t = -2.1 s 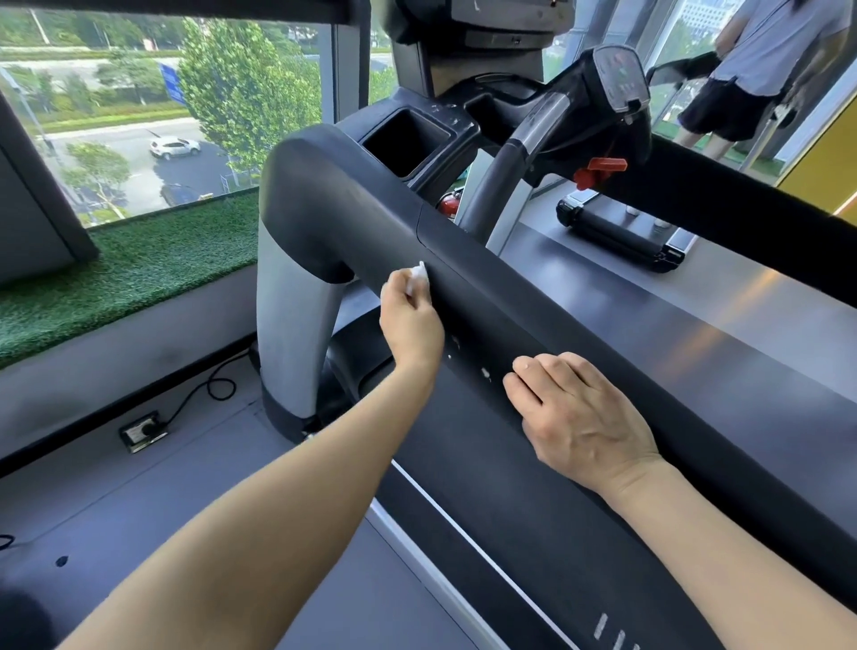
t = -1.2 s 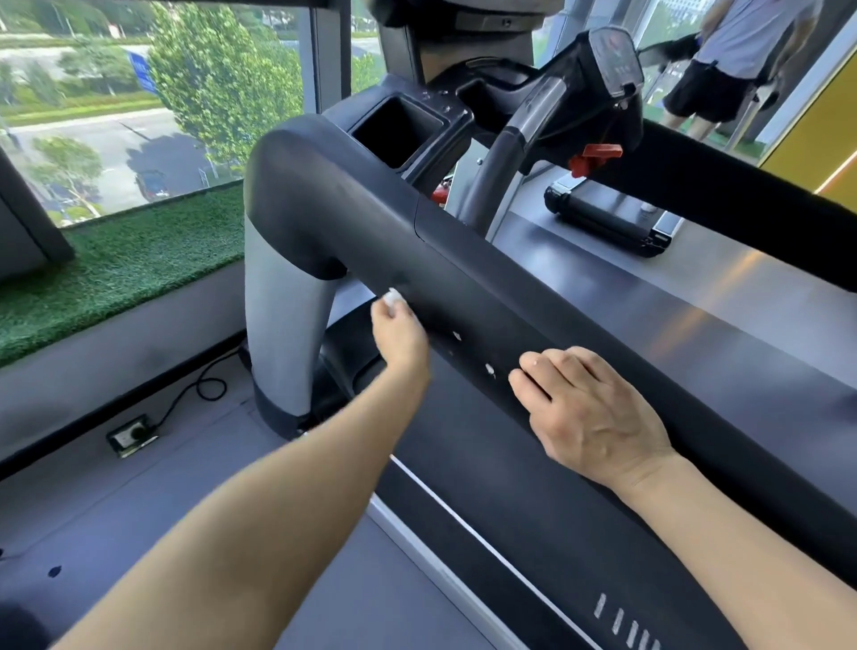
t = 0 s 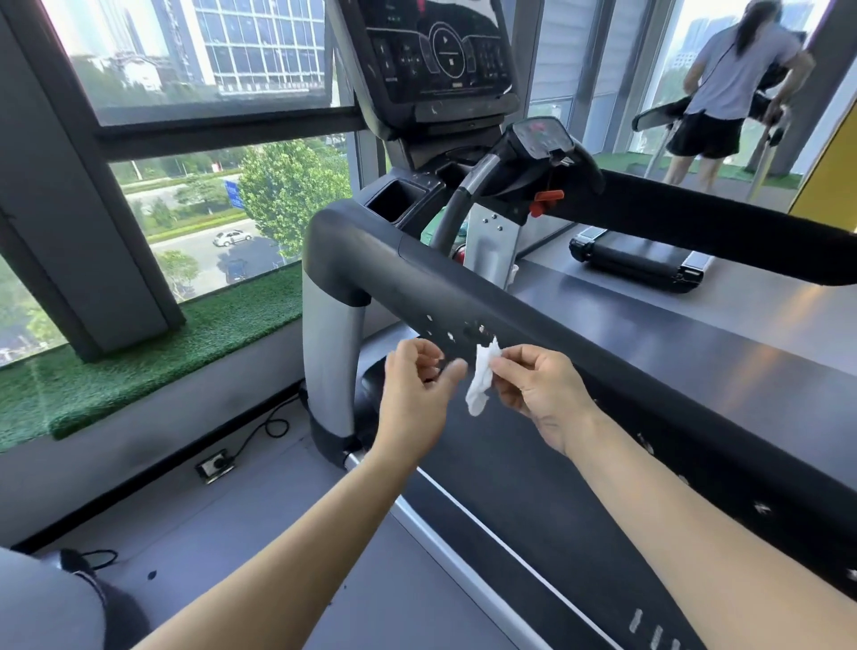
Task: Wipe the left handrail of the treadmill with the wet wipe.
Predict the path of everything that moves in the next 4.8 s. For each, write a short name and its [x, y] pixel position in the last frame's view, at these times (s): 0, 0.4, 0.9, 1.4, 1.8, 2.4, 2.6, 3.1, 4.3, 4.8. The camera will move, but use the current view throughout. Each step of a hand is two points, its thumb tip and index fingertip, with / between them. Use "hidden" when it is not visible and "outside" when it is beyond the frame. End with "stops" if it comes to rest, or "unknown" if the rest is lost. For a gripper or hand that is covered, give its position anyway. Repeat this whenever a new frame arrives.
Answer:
white wet wipe: [481, 377] [521, 380] [512, 362] [484, 361] [464, 364] [420, 345] [434, 326] [446, 331] [410, 313] [418, 326]
left hand: [458, 361]/[440, 357] [533, 387]/[523, 397] [488, 370]/[488, 382] [463, 368]/[471, 357] [467, 372]/[471, 366] [421, 349]/[421, 342] [436, 328]/[428, 330] [458, 354]/[447, 330] [424, 337]/[407, 302] [432, 341]/[416, 313]
right hand: [486, 360]/[485, 365] [521, 369]/[519, 378] [546, 348]/[542, 353] [542, 370]/[543, 364] [474, 370]/[468, 367] [475, 341]/[468, 337] [471, 331]/[465, 328] [500, 350]/[485, 335] stops

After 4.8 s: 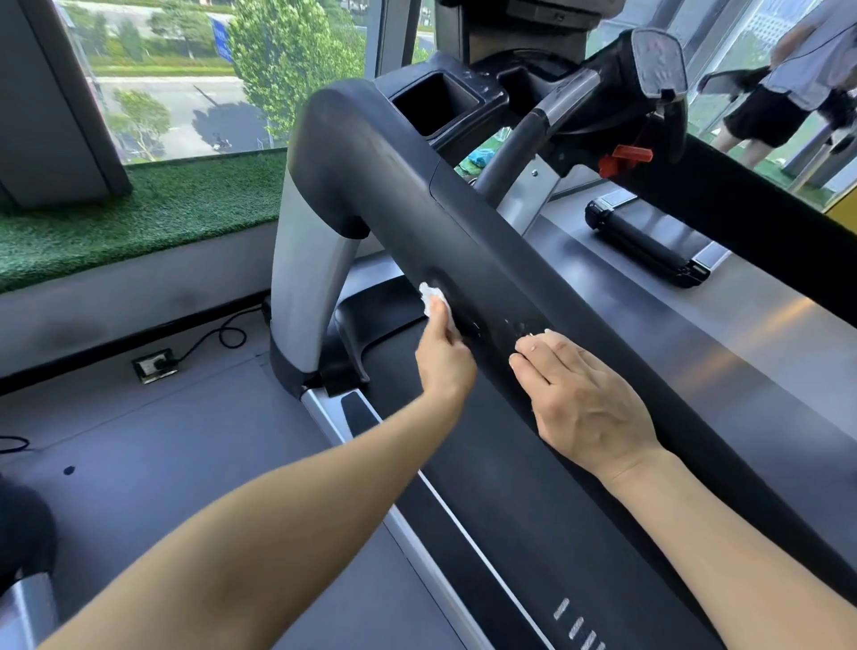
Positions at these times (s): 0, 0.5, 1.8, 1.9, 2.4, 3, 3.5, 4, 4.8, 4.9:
white wet wipe: [434, 300] [436, 298] [434, 240] [438, 254] [446, 282] [478, 294] [577, 399] [572, 376] [494, 300] [542, 356]
left hand: [448, 326]/[434, 281] [444, 323]/[433, 280] [430, 311]/[434, 232] [438, 318]/[440, 244] [454, 305]/[452, 262] [485, 335]/[484, 283] [582, 459]/[579, 382] [559, 435]/[583, 357] [490, 364]/[491, 284] [532, 414]/[547, 334]
right hand: [551, 368]/[524, 347] [547, 367]/[520, 349] [551, 366]/[524, 355] [551, 365]/[523, 356] [550, 368]/[525, 363] [593, 384]/[562, 378] [667, 489]/[633, 456] [650, 479]/[624, 451] [645, 482]/[617, 461] [652, 485]/[618, 460]

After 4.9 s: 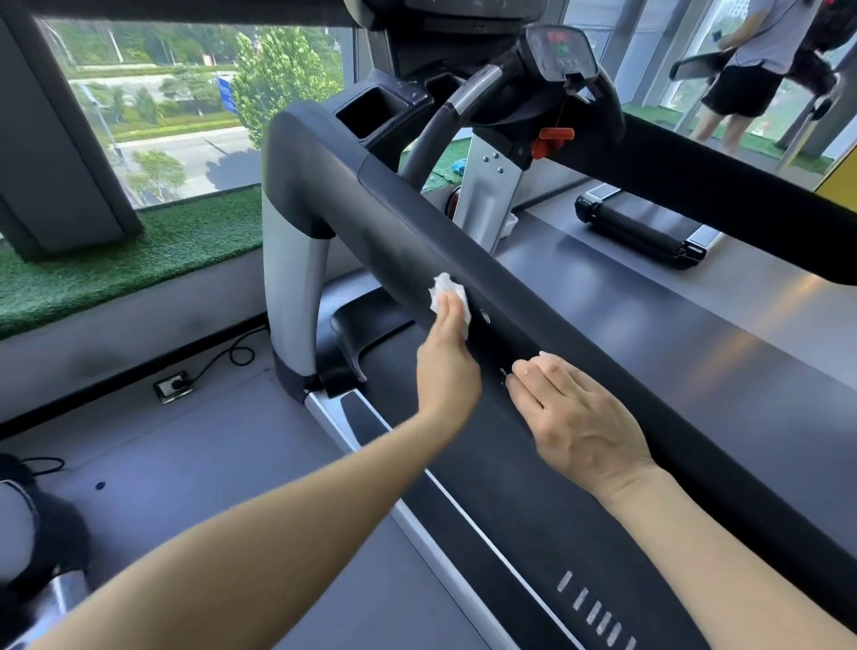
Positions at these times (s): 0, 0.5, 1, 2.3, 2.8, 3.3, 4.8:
white wet wipe: [449, 296] [453, 311] [448, 309] [490, 321] [454, 286] [468, 290] [479, 343]
left hand: [447, 346]/[451, 277] [452, 362]/[455, 291] [447, 347]/[447, 286] [484, 375]/[503, 304] [452, 345]/[448, 273] [463, 357]/[469, 278] [479, 383]/[484, 322]
right hand: [538, 386]/[514, 373] [537, 383]/[517, 370] [537, 381]/[520, 370] [579, 392]/[557, 380] [606, 417]/[565, 401] [607, 420]/[563, 402] [596, 424]/[560, 401]

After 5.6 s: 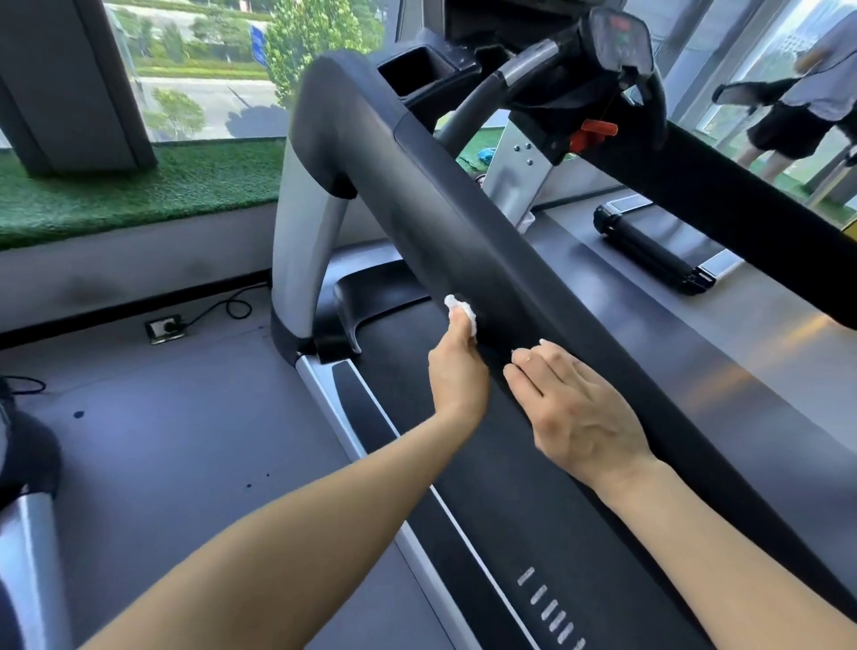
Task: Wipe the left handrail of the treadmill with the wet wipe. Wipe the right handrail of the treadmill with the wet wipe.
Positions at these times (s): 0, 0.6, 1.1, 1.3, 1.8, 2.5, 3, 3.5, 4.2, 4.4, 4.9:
white wet wipe: [461, 312] [460, 321] [485, 346] [442, 291] [428, 274] [484, 403] [519, 370] [495, 326] [493, 326] [471, 308] [472, 326]
left hand: [462, 341]/[464, 295] [458, 341]/[463, 301] [481, 366]/[495, 341] [442, 313]/[445, 274] [430, 296]/[428, 262] [474, 434]/[500, 409] [430, 380]/[452, 358] [421, 296]/[454, 281] [433, 258]/[458, 266] [436, 255]/[458, 266] [451, 263]/[468, 276]
right hand: [543, 373]/[518, 358] [541, 375]/[516, 358] [537, 374]/[516, 360] [538, 375]/[517, 362] [537, 377]/[515, 368] [525, 416]/[518, 391] [529, 360]/[530, 381] [499, 329]/[501, 340] [484, 333]/[491, 323] [462, 315]/[466, 305] [470, 334]/[472, 327]

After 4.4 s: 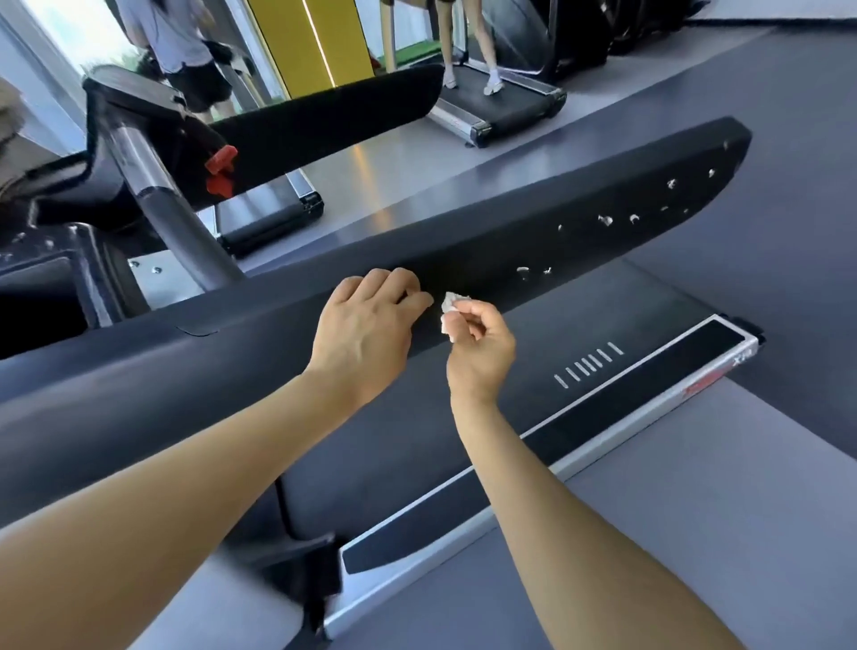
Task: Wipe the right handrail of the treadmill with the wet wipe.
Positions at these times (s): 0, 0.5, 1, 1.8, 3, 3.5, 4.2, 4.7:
white wet wipe: [451, 307] [471, 309] [532, 288] [491, 275] [569, 269] [572, 260] [520, 235] [529, 237]
left hand: [390, 324]/[417, 300] [410, 307]/[432, 291] [412, 305]/[435, 294] [474, 253]/[488, 248] [460, 268]/[488, 254] [463, 271]/[488, 256] [476, 255]/[490, 255] [472, 261]/[492, 250]
right hand: [451, 321]/[450, 309] [473, 317]/[479, 306] [528, 298]/[539, 285] [491, 284]/[496, 276] [569, 268]/[580, 264] [569, 259]/[578, 256] [520, 243]/[521, 239] [527, 245]/[529, 242]

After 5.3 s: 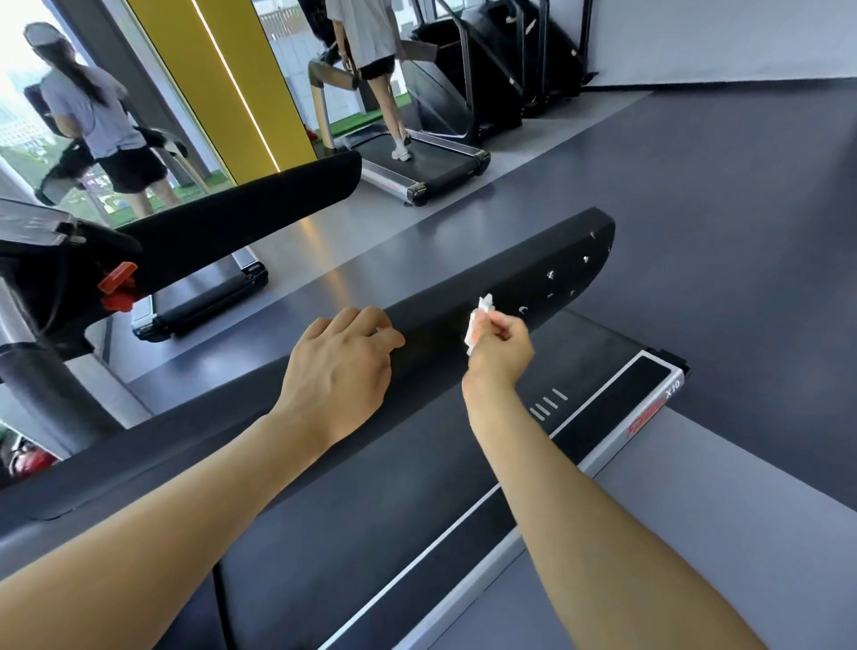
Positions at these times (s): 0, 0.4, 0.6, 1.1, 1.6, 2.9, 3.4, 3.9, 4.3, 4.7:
white wet wipe: [478, 319] [488, 302] [525, 284] [523, 296] [512, 306] [541, 303] [528, 309] [546, 295] [561, 288] [559, 291]
left hand: [376, 357]/[395, 341] [397, 340]/[416, 320] [424, 321]/[443, 304] [474, 260]/[481, 245] [475, 261]/[486, 248] [475, 261]/[486, 251] [475, 260]/[486, 249] [476, 260]/[489, 248] [502, 246]/[516, 232] [531, 243]/[540, 238]
right hand: [473, 317]/[478, 314] [486, 301]/[489, 300] [523, 284]/[526, 284] [517, 298]/[521, 300] [508, 308]/[512, 310] [539, 300]/[542, 302] [523, 309]/[527, 310] [539, 297]/[545, 296] [559, 287]/[561, 286] [553, 289]/[560, 291]

